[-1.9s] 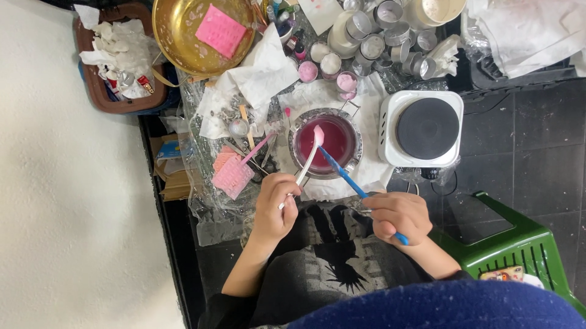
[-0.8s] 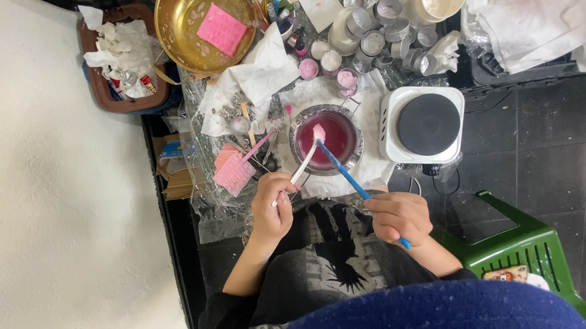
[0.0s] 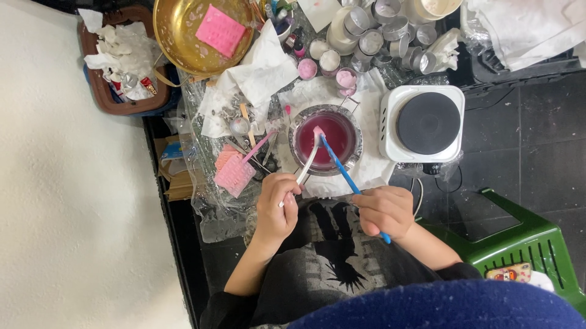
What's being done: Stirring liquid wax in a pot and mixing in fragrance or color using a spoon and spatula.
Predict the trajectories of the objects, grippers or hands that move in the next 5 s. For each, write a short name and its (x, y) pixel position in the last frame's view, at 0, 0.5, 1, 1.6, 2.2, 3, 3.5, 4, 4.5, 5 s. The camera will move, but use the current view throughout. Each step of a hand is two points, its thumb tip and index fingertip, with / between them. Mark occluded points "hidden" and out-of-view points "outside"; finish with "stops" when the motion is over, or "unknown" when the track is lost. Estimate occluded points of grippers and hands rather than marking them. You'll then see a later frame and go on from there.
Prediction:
white plastic spoon: (306, 168) (301, 169) (309, 173) (310, 178) (294, 168) (287, 171) (286, 173) (276, 168) (265, 164) (265, 163)
blue silicone spatula: (353, 185) (379, 170) (363, 188) (375, 159) (380, 183) (378, 170) (375, 167) (399, 168) (354, 165) (358, 162)
left hand: (292, 189)/(296, 189) (278, 188)/(287, 189) (298, 199)/(299, 196) (294, 204)/(296, 202) (261, 186)/(271, 188) (255, 186)/(265, 190) (252, 189)/(263, 192) (242, 187)/(252, 187) (227, 189)/(238, 177) (219, 183)/(235, 173)
right hand: (361, 224)/(362, 209) (421, 193)/(399, 182) (381, 232)/(377, 209) (410, 177)/(392, 172) (428, 224)/(403, 195) (430, 190)/(397, 176) (425, 183)/(392, 171) (459, 193)/(426, 173) (361, 183)/(364, 175) (368, 170)/(368, 174)

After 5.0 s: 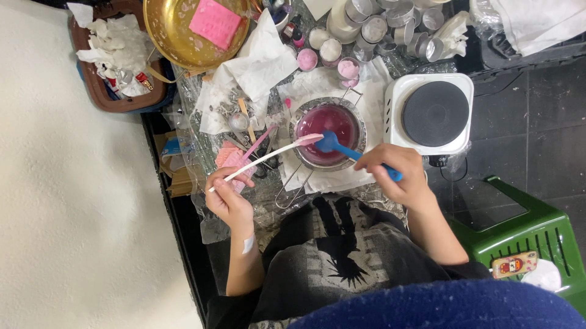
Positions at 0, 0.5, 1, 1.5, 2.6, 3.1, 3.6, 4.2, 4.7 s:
white plastic spoon: (264, 158) (264, 154) (265, 153) (269, 151) (267, 154) (276, 163) (275, 161) (263, 149) (267, 154)
blue silicone spatula: (359, 157) (370, 155) (372, 145) (359, 144) (365, 126) (365, 126) (365, 126) (346, 148) (369, 157)
left hand: (217, 180)/(233, 169) (217, 176)/(232, 165) (217, 172)/(234, 165) (223, 168)/(239, 163) (226, 173)/(244, 168) (233, 184)/(252, 178) (230, 182)/(242, 177) (213, 179)/(232, 165) (228, 179)/(235, 169)
right hand: (370, 165)/(371, 169) (385, 155)/(378, 167) (392, 142)/(383, 153) (378, 144)/(372, 151) (383, 131)/(434, 102) (340, 153)/(344, 142) (393, 135)/(434, 123) (369, 149)/(363, 144) (392, 154)/(386, 154)

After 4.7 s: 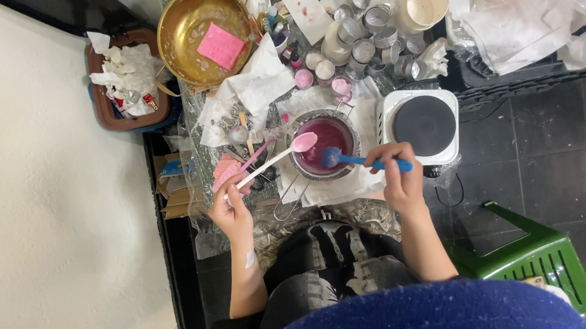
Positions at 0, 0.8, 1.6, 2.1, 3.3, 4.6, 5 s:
white plastic spoon: (270, 163) (282, 166) (274, 161) (272, 161) (286, 161) (284, 169) (285, 172)
blue silicone spatula: (365, 162) (369, 151) (375, 152) (372, 153) (353, 130) stops
left hand: (233, 184)/(239, 176) (259, 192)/(255, 189) (255, 192)/(254, 184) (253, 192)/(252, 185) (264, 189)/(264, 182) stops
right hand: (386, 160)/(381, 160) (391, 148)/(385, 154) (396, 139)/(385, 147) (398, 137)/(388, 147) (367, 157)/(398, 128) (320, 157)/(319, 147) (318, 156)/(317, 150)

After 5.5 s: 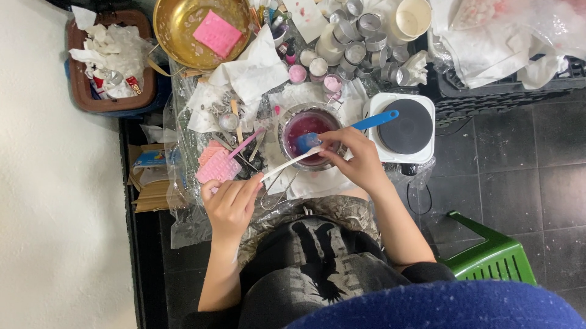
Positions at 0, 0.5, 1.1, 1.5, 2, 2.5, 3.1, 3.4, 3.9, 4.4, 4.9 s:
white plastic spoon: (286, 164) (281, 161) (284, 163) (279, 161) (274, 159) (272, 160) (272, 161) (277, 161) (281, 160) (280, 156) (281, 154)
left hand: (262, 181)/(260, 173) (257, 178)/(256, 171) (259, 182)/(257, 175) (256, 178)/(254, 170) (252, 180)/(249, 172) (250, 180)/(247, 172) (251, 182)/(248, 173) (253, 182)/(251, 175) (255, 180)/(254, 176) (253, 177)/(253, 170) (252, 176)/(253, 170)
right hand: (321, 155)/(321, 136) (321, 150)/(322, 127) (324, 148)/(328, 140) (325, 148)/(330, 137) (338, 139)/(335, 134) (326, 145)/(327, 138) (324, 148)/(324, 130) (315, 152)/(314, 139) (319, 145)/(321, 142) (320, 146)/(322, 141) (329, 138)/(331, 133)

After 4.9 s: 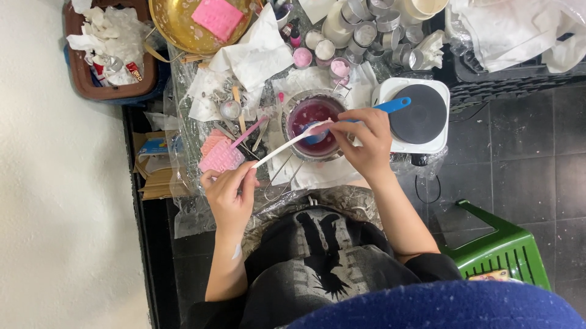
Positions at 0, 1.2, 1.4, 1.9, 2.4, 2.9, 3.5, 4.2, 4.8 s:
left hand: (254, 169)/(255, 163) (253, 168)/(254, 161) (252, 167)/(253, 159) (249, 165)/(249, 159) (250, 166)/(254, 162) (253, 166)/(261, 166) (260, 159)/(255, 155) (260, 160)/(255, 153) (251, 160)/(246, 154)
right hand: (334, 130)/(336, 125) (330, 129)/(334, 128) (328, 132)/(331, 131) (331, 135)/(334, 131) (329, 134)/(337, 121) (331, 137)/(330, 128) (329, 140)/(327, 123) (336, 136)/(338, 125) (337, 130)/(336, 112)

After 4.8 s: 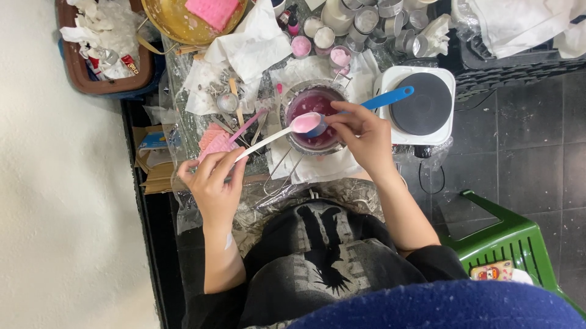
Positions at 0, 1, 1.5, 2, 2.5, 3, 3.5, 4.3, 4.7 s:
white plastic spoon: (270, 139) (278, 137) (290, 140) (289, 141) stops
left hand: (247, 157)/(241, 150) (251, 159)/(246, 151) (262, 159)/(260, 147) (264, 157)/(262, 148) (267, 157)/(265, 151) (267, 161)/(268, 153) (262, 159)/(263, 151) stops
right hand: (336, 123)/(334, 104) (327, 127)/(323, 116) (334, 124)/(330, 116) (342, 123)/(338, 106) (329, 136)/(333, 114) (328, 133)/(326, 125) (327, 135)/(331, 117) (334, 135)/(332, 127) (343, 134)/(349, 120)

